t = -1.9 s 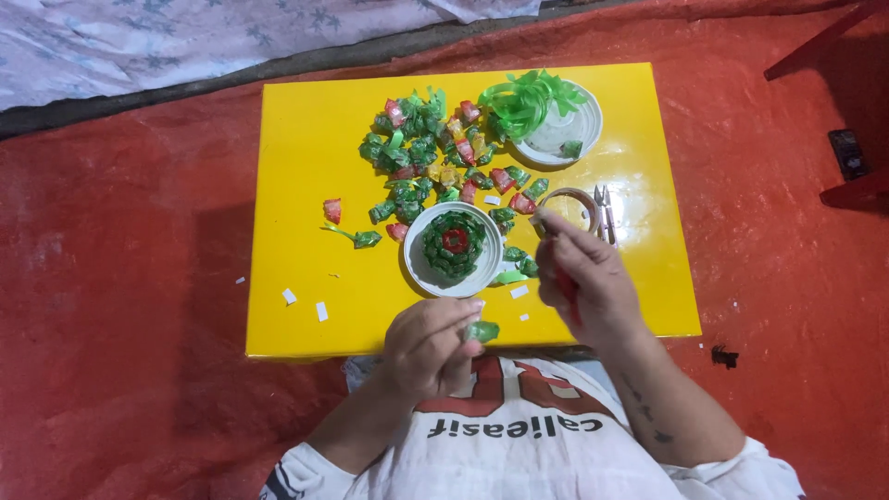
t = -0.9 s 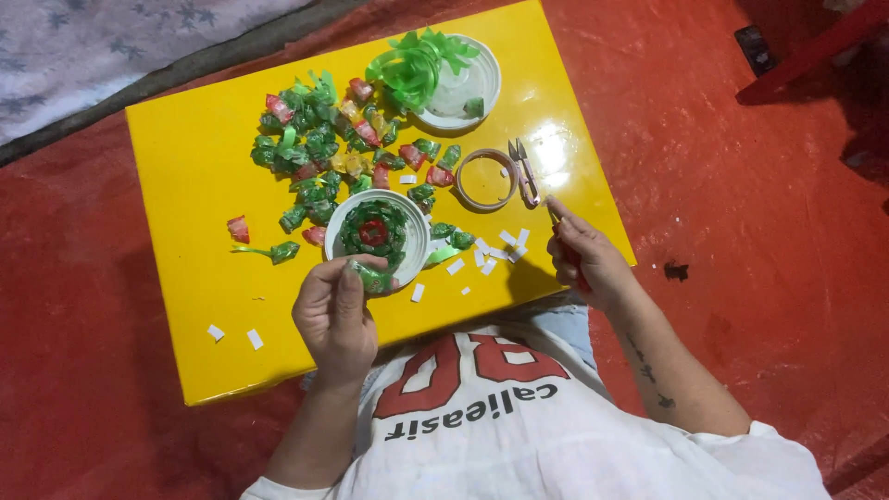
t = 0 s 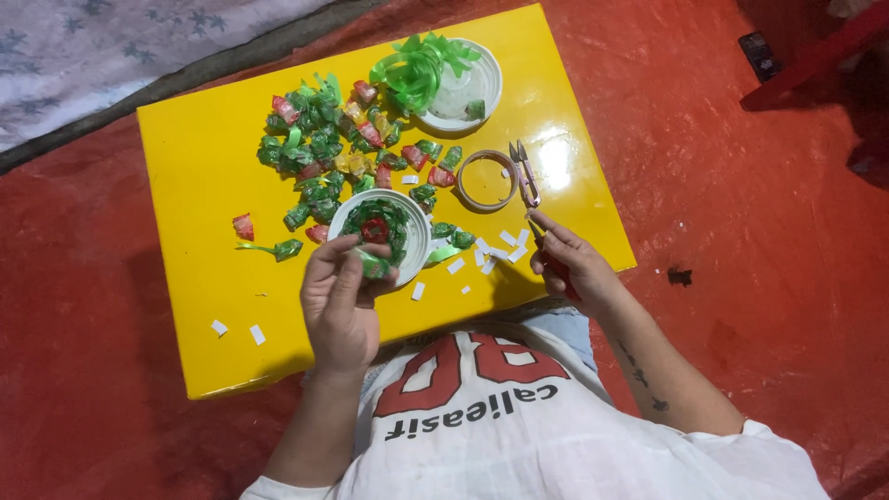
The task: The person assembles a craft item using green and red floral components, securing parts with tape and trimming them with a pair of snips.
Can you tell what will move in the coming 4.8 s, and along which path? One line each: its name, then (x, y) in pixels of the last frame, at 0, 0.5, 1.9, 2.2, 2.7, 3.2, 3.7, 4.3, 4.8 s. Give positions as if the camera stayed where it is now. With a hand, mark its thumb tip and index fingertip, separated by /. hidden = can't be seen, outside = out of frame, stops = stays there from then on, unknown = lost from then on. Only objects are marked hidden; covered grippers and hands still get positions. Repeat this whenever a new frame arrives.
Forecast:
green wrapped candy bud: (372, 264) hidden (411, 233) (405, 249) (412, 262) (419, 271) (410, 261) (406, 255) (402, 269)
red-handled snips: (554, 262) (537, 279) (479, 234) (450, 266) (463, 255) (476, 259) (459, 244) (466, 257) (473, 268)
left hand: (352, 259)/(352, 239) (487, 270)/(501, 224) (413, 248)/(407, 220) (408, 266)/(401, 231) (401, 277)/(402, 238) (412, 290)/(410, 254) (415, 272)/(408, 250) (383, 274)/(405, 252) (402, 290)/(407, 255)
right hand: (550, 236)/(529, 216) (534, 258)/(501, 242) (481, 246)/(463, 201) (433, 278)/(411, 227) (445, 263)/(431, 209) (436, 272)/(432, 218) (427, 267)/(419, 212) (429, 266)/(416, 263) (434, 273)/(433, 238)

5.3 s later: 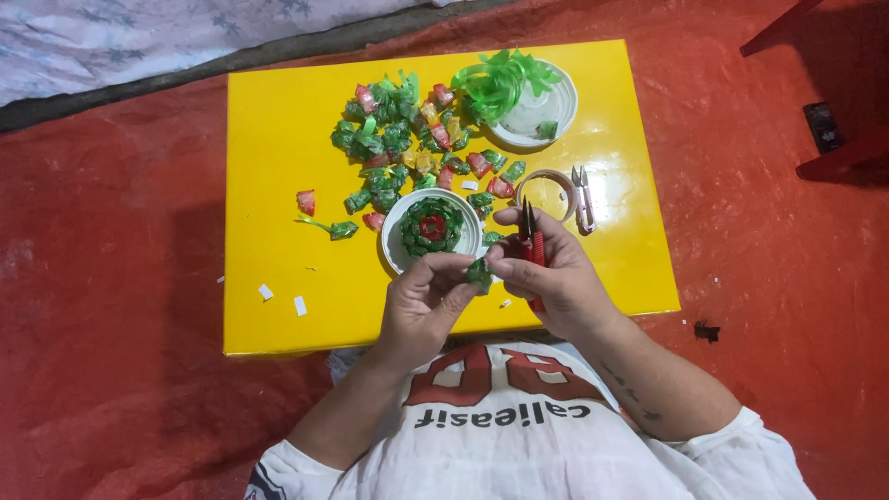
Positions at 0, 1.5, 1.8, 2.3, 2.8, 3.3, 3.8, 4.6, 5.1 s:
green wrapped candy bud: (478, 272) (493, 297) (488, 291) (480, 283) (509, 254) (516, 255) (503, 249) (495, 264) (500, 272)
red-handled snips: (532, 250) (534, 276) (533, 293) (545, 222) (570, 222) (566, 246) (552, 265) (554, 258) (545, 260)
roll of tape: (546, 197) (546, 197) (546, 197) (548, 195) (555, 202) (554, 211) (541, 230) (552, 249) (556, 247)
left hand: (476, 289)/(478, 261) (487, 294)/(488, 289) (507, 307)/(505, 290) (479, 281)/(479, 275) (510, 246)/(504, 215) (519, 253)/(518, 209) (520, 246)/(514, 238) (517, 264)/(522, 257) (514, 262)/(520, 258)
right hand: (497, 264)/(498, 217) (496, 291)/(503, 253) (504, 296)/(508, 265) (535, 225)/(537, 211) (550, 223)/(550, 211) (548, 242)/(542, 230) (541, 258)/(536, 248) (550, 268)/(546, 245) (554, 269)/(543, 253)

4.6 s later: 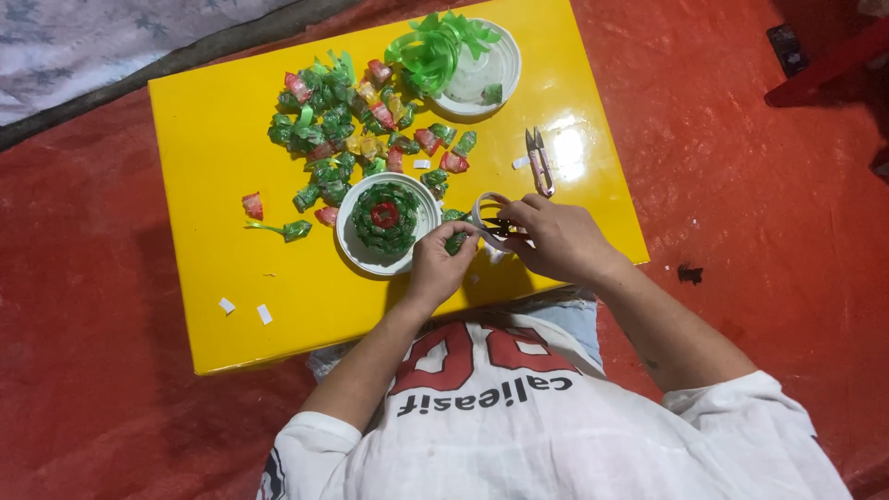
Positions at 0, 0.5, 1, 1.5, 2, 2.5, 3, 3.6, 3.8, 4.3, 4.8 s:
green wrapped candy bud: (454, 243) (460, 250) (459, 255) (460, 251) (442, 253) (439, 253) (437, 241) (437, 236) (441, 241) (445, 245) (447, 249)
red-handled snips: (510, 229) (501, 232) (495, 236) (494, 237) (510, 220) (483, 244) (515, 237) (496, 233) (496, 236) (495, 241) (494, 248)
roll of tape: (495, 222) (495, 221) (493, 226) (484, 241) stops
left hand: (476, 239)/(480, 232) (472, 238)/(478, 233) (477, 243)/(480, 240) (474, 241)/(477, 236) (433, 254)/(453, 230) (439, 262)/(458, 232) (441, 253)/(441, 223) (442, 248)/(439, 224) (446, 254)/(444, 229) (446, 257)/(445, 232) (451, 261)/(445, 236)
right hand: (507, 240)/(500, 217) (511, 240)/(499, 225) (504, 241)/(494, 229) (503, 240)/(493, 231) (485, 220)/(472, 216) (468, 239)/(455, 224) (473, 239)/(465, 226) (457, 244)/(447, 233) (454, 244)/(447, 229) (452, 248)/(444, 233) (458, 245)/(451, 232)

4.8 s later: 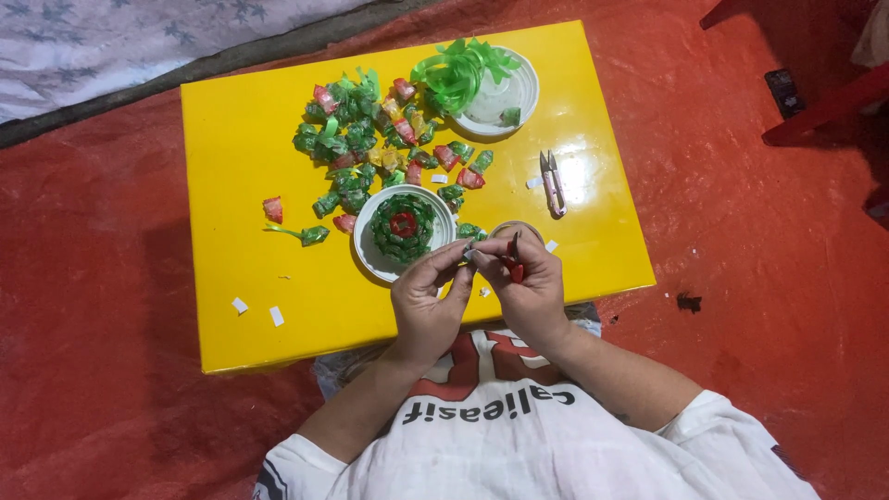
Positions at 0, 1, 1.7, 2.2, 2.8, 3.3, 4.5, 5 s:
red-handled snips: (515, 260) (519, 262) (515, 265) (506, 268) (503, 270) (500, 270) (521, 257) (523, 270)
left hand: (471, 270)/(468, 246) (472, 277)/(473, 264) (462, 259)/(470, 261) (449, 250)/(466, 263) (468, 257)/(472, 263) (451, 253)/(464, 264) (474, 271)/(471, 247) (470, 271)/(467, 263)
right hand: (480, 255)/(474, 243) (474, 269)/(474, 255) (474, 269)/(470, 257) (469, 275)/(468, 259) (469, 274)/(470, 258) (466, 273)/(465, 260) (481, 262)/(473, 252) (480, 270)/(471, 256)

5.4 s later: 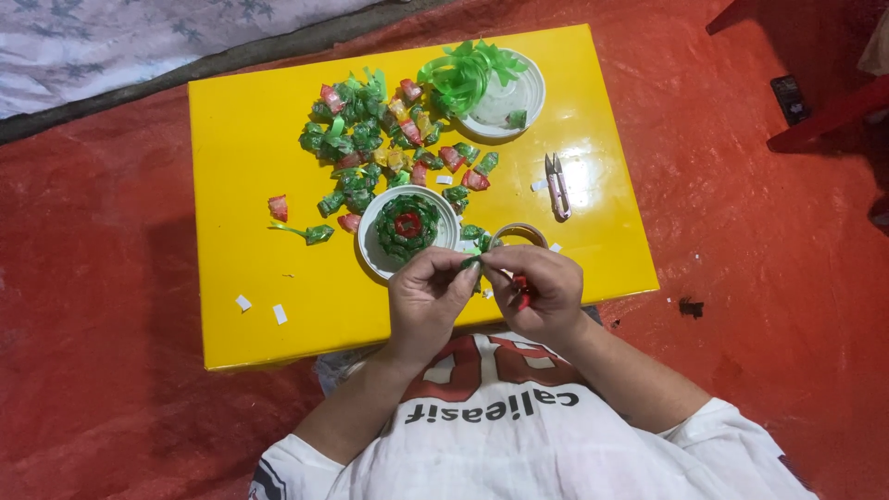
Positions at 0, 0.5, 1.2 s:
red-handled snips: (521, 289) (530, 262) (530, 247)

